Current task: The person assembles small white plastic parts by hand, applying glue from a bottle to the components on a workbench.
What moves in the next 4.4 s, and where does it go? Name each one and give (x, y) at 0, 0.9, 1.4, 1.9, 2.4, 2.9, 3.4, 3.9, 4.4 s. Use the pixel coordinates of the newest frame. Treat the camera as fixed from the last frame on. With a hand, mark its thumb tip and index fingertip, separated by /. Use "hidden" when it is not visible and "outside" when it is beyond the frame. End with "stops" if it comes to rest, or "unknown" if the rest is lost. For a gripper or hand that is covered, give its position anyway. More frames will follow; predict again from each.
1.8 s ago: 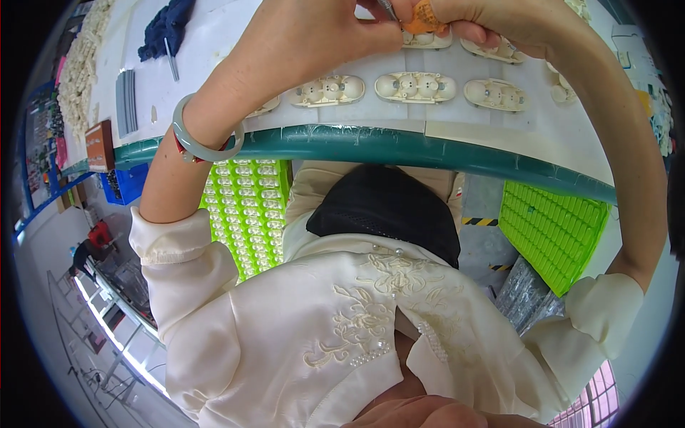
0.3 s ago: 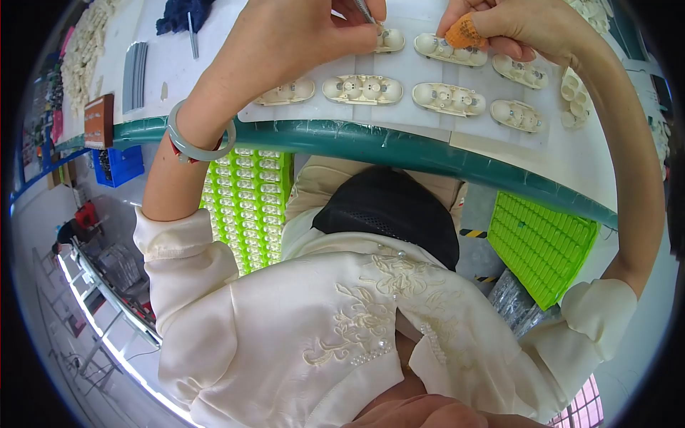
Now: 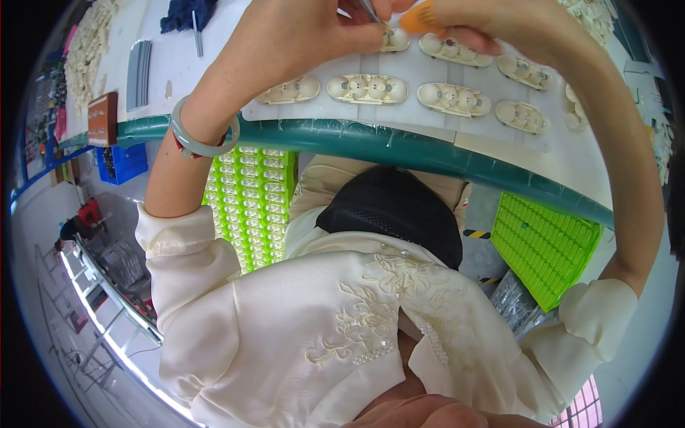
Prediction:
thin gray strip of button cells: (367, 7) (347, 4) (342, 7) (337, 3) (259, 16) (273, 13) (262, 13) (276, 18) (250, 20)
left hand: (386, 31)/(370, 17) (359, 18)/(352, 11) (356, 25)/(351, 17) (346, 22)/(342, 12) (289, 22)/(282, 17) (297, 30)/(290, 30) (294, 32)/(288, 24) (292, 34)/(285, 24) (236, 8)/outside
right hand: (422, 21)/(419, 27) (389, 14)/(399, 24) (403, 28)/(399, 34) (372, 13)/(378, 28) (374, 21)/(387, 32) (377, 22)/(388, 30) (315, 21)/(321, 29) (317, 18)/(331, 30) (303, 24)/(325, 23)

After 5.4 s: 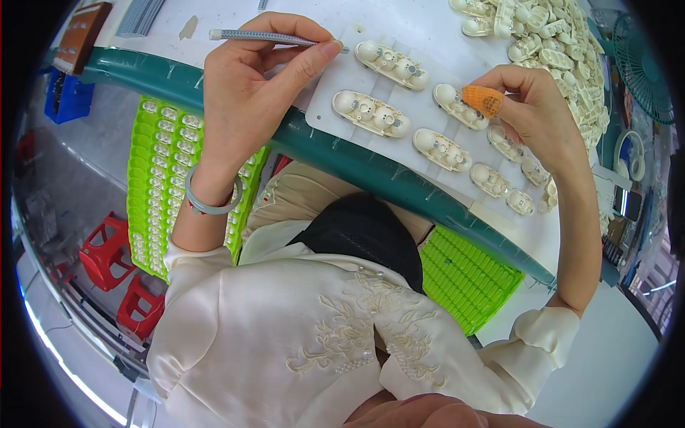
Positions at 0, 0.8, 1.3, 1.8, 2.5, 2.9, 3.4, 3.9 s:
thin gray strip of button cells: (274, 39) (276, 40) (277, 41) (277, 37) (277, 37) (278, 37) (276, 37) (328, 5)
left hand: (329, 51)/(324, 35) (330, 53)/(324, 39) (330, 54)/(324, 40) (324, 47)/(315, 25) (324, 48)/(314, 20) (324, 49)/(314, 22) (321, 47)/(311, 20) (357, 39)/(352, 11)
right hand: (491, 104)/(472, 97) (486, 108)/(468, 100) (486, 106)/(468, 101) (476, 101)/(467, 101) (484, 109)/(466, 99) (483, 109)/(464, 99) (480, 107)/(464, 95) (423, 65)/(399, 58)

